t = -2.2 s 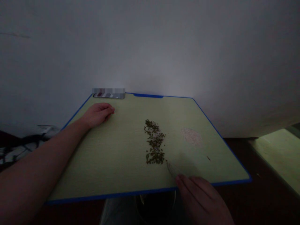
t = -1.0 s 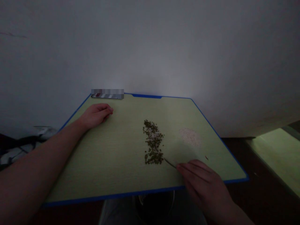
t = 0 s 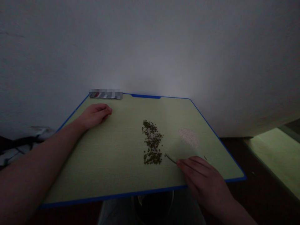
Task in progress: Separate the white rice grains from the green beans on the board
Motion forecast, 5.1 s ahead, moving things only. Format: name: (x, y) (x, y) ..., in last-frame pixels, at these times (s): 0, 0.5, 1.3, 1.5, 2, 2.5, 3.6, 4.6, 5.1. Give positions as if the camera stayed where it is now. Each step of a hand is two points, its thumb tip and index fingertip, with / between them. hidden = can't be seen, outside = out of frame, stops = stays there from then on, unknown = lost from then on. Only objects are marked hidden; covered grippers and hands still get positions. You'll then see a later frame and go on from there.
clear plastic protractor: (172, 161) (172, 168) (168, 170) (170, 167) (172, 162) (176, 157) (171, 156) (183, 148) (172, 155)
right hand: (188, 170)/(176, 164) (187, 180)/(176, 174) (185, 179)/(173, 174) (185, 181)/(174, 174) (185, 176)/(175, 169) (188, 169)/(179, 162) (188, 168)/(175, 162) (189, 160)/(182, 154) (184, 170)/(174, 163)

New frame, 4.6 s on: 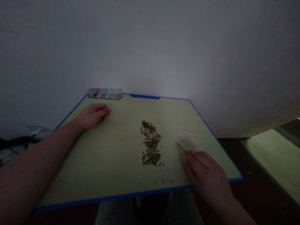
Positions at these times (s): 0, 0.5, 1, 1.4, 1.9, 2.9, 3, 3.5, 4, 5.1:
clear plastic protractor: (181, 149) (170, 156) (171, 148) (182, 161) (166, 165) (163, 163) (162, 163) (149, 169) (172, 167) (153, 181)
right hand: (188, 162)/(181, 155) (182, 171)/(173, 164) (179, 158)/(171, 152) (195, 167)/(185, 164) (176, 162)/(169, 160) (172, 161)/(165, 160) (172, 161)/(165, 159) (159, 162)/(148, 161) (179, 165)/(173, 166) (160, 172)/(150, 174)

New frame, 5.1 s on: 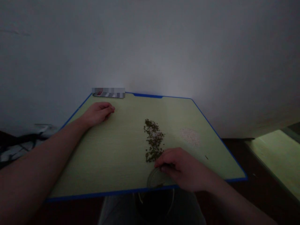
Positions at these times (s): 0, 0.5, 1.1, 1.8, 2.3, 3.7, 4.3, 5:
clear plastic protractor: (157, 178) (168, 184) (194, 153) (198, 152) (188, 151) (174, 148) (170, 149) (175, 157)
right hand: (164, 169)/(154, 171) (178, 181)/(170, 185) (199, 157)/(194, 152) (198, 156)/(197, 155) (197, 154)/(191, 150) (190, 152)/(178, 147) (187, 151)/(174, 146) (191, 158)/(178, 155)

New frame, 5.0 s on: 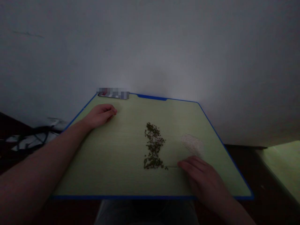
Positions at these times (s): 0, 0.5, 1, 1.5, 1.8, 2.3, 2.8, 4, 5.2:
clear plastic protractor: (174, 166) (169, 166) (169, 165) (166, 170) (166, 174) (160, 188) (148, 188) (162, 180) (165, 170)
right hand: (191, 170)/(177, 165) (188, 171)/(174, 166) (185, 170)/(173, 164) (178, 168)/(169, 163) (179, 173)/(169, 168) (175, 191)/(164, 183) (168, 200)/(155, 191) (180, 201)/(165, 189) (179, 188)/(166, 177)

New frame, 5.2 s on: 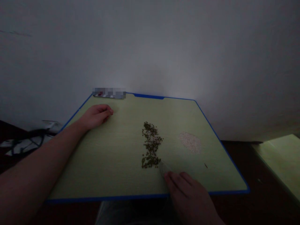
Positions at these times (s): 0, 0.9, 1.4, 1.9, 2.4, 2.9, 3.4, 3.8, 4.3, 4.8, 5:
clear plastic protractor: (163, 169) (172, 149) (159, 158) (172, 148) (173, 143) (167, 143) (171, 126) (181, 136) (168, 159) (162, 169) (163, 170)
right hand: (177, 186)/(164, 175) (180, 161)/(171, 152) (169, 170)/(158, 160) (179, 160)/(171, 151) (179, 154)/(172, 147) (174, 155)/(166, 148) (180, 123)/(173, 125) (189, 134)/(182, 137) (183, 168)/(169, 160) (180, 177)/(168, 171) (180, 177)/(167, 170)

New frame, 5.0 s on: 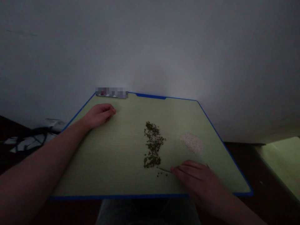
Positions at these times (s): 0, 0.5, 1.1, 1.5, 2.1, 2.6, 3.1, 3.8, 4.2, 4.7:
clear plastic protractor: (165, 170) (163, 166) (156, 184) (151, 189) (157, 178) (162, 170) (165, 168) (166, 170) (165, 169) (163, 174)
right hand: (182, 177)/(170, 170) (179, 172)/(166, 166) (169, 182)/(156, 179) (168, 192)/(154, 186) (158, 196)/(147, 193) (181, 178)/(167, 171) (184, 174)/(171, 168) (188, 177)/(172, 170) (186, 175)/(171, 169) (185, 181)/(170, 173)

